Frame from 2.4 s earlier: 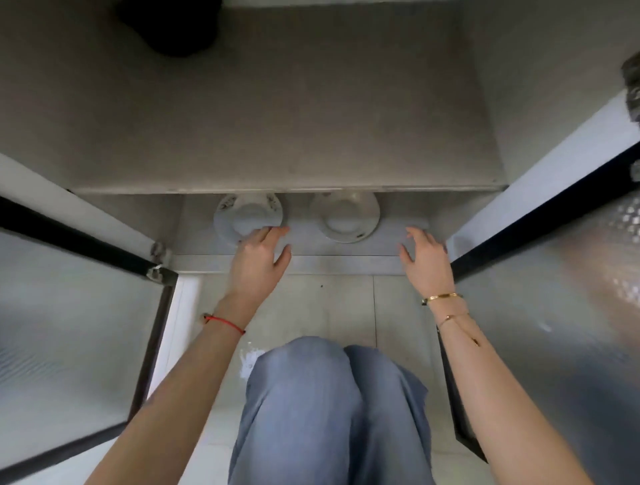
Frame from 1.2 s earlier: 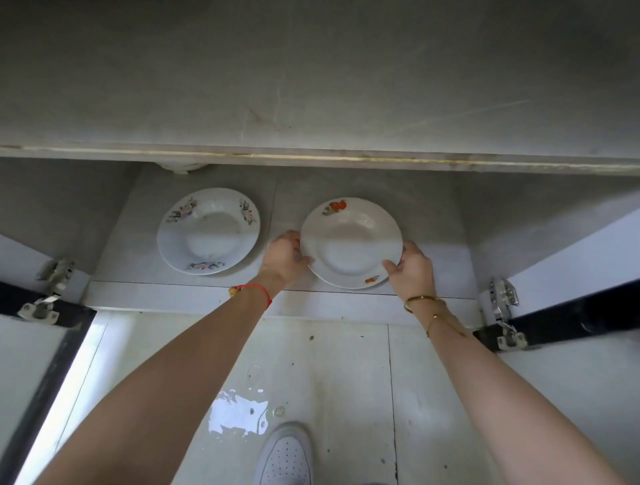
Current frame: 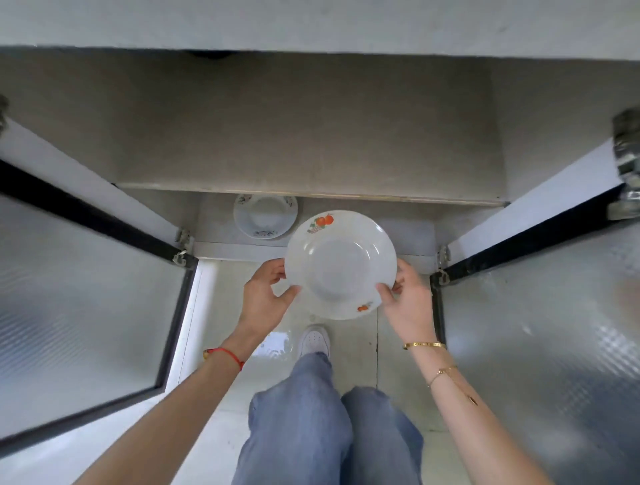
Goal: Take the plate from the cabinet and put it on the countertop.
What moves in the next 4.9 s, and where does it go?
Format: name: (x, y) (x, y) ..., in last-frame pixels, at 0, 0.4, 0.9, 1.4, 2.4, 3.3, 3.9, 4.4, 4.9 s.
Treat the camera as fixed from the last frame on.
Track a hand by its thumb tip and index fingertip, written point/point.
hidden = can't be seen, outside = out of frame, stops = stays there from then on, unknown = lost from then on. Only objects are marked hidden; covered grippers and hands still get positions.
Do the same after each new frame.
white plate with orange flowers: (341, 264) (328, 344) hidden hidden outside outside stops
left hand: (299, 289)/(291, 265) (203, 450)/(167, 367) unknown
right hand: (379, 286)/(389, 259) (447, 406)/(464, 327) unknown

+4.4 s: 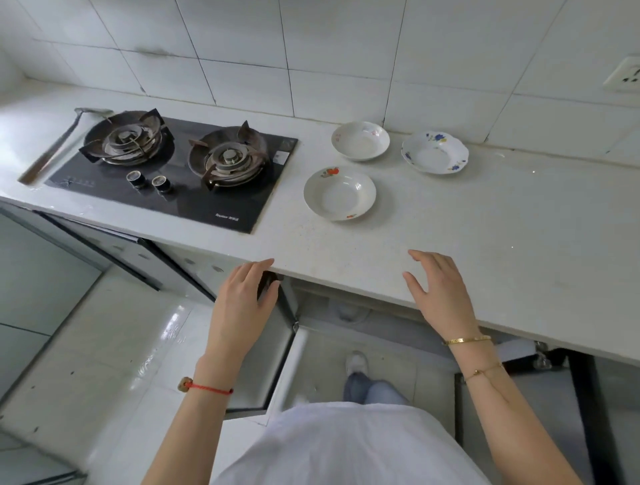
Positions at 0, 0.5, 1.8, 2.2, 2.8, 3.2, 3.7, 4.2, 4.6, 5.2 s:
white plate with three pink floral sprays: (348, 309) (348, 309) (348, 309) (348, 309) (346, 306) (345, 313) (337, 331) (331, 348) (348, 371) (400, 318)
left hand: (274, 283)/(270, 262) (219, 431)/(221, 400) (310, 353)/(308, 342) (321, 325)/(319, 317) (328, 312)/(323, 305) (328, 320)/(327, 315) (320, 339)/(320, 332) (311, 361)/(310, 351) (315, 395)/(312, 378) (358, 337)/(356, 315)
right hand: (407, 273)/(412, 252) (390, 430)/(396, 401) (386, 357)/(390, 347) (366, 331)/(371, 323) (361, 313)/(367, 311) (360, 321)/(364, 318) (355, 338)/(357, 331) (355, 359)/(356, 350) (381, 386)/(384, 367) (441, 339)/(443, 325)

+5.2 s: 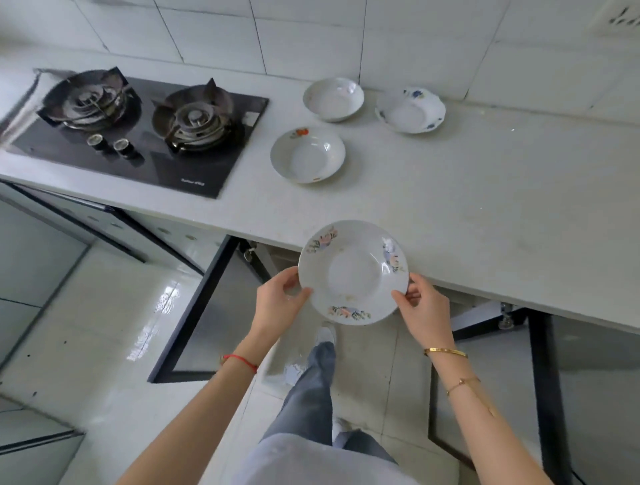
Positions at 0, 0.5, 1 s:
white plate with three pink floral sprays: (353, 272) (377, 185) (398, 161)
left hand: (310, 291)/(310, 270) (341, 196)/(342, 186) (362, 173)/(364, 166)
right hand: (394, 293)/(398, 279) (410, 208)/(415, 201) (429, 181)/(432, 176)

